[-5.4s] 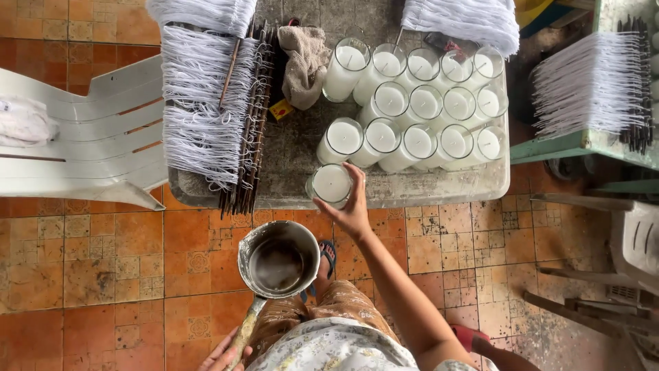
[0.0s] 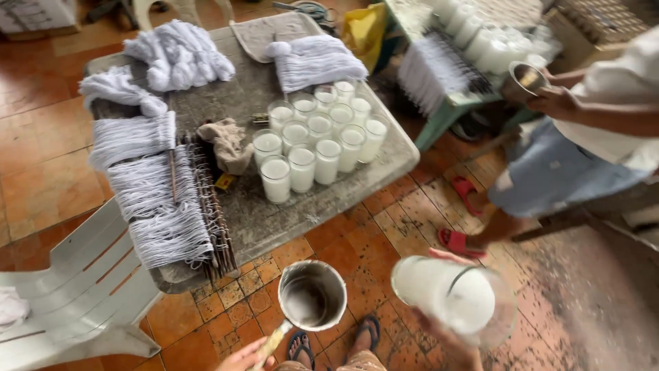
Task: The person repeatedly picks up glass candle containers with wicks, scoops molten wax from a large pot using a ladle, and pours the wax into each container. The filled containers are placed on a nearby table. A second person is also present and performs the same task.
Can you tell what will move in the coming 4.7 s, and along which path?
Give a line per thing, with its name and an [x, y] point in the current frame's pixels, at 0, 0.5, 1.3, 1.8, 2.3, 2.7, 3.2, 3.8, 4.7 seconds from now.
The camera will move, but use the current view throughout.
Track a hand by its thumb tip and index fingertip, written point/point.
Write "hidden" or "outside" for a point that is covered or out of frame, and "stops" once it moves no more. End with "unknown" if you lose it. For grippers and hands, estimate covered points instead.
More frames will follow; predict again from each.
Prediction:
metal ladle with wooden handle: [310, 298] [526, 355] outside outside outside outside outside outside outside
glass candle with white wax: [453, 296] outside hidden hidden outside outside outside outside outside
left hand: [261, 351]/[267, 342] outside/[441, 364] outside outside outside outside outside outside outside
right hand: [429, 292]/[444, 244] outside unknown

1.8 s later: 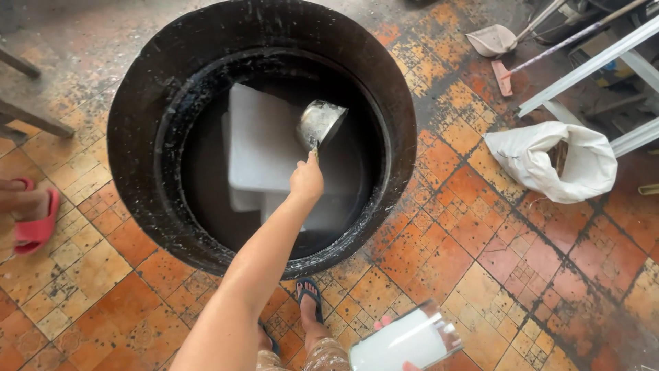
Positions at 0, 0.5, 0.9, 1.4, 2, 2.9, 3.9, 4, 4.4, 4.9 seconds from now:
metal ladle with wooden handle: [320, 125] [318, 139] [265, 167] [150, 162] [136, 198] [176, 201] [194, 200] [197, 200] [209, 184] [204, 153]
glass candle with white wax: hidden [395, 322] [357, 268] [295, 235] [261, 246] [276, 241] [286, 238] [287, 239] [298, 233] [316, 236]
left hand: [313, 176]/[310, 157] [294, 189]/[290, 170] [207, 306]/[200, 252] outside/[90, 345] outside outside outside outside outside outside/[141, 314]

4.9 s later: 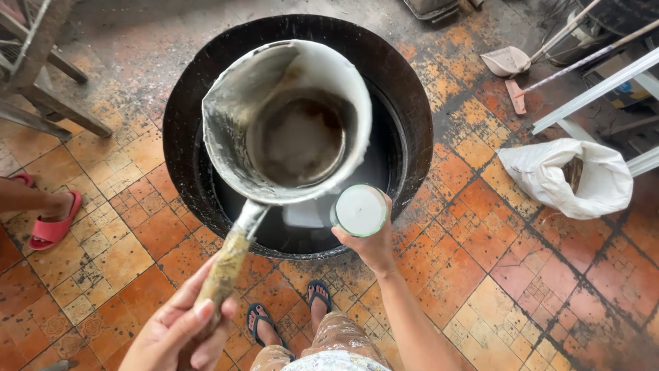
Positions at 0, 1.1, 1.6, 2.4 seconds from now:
metal ladle with wooden handle: [286, 126] [287, 179] [287, 178] [236, 185]
glass candle with white wax: [359, 211] [358, 251] [356, 246] [300, 298]
left hand: [211, 308]/[226, 255] [266, 273]/[261, 240] [267, 273]/[262, 239] [226, 296]/[217, 261]
right hand: [335, 232]/[369, 192] [332, 264]/[365, 221] [337, 259]/[363, 218] [273, 324]/[297, 263]

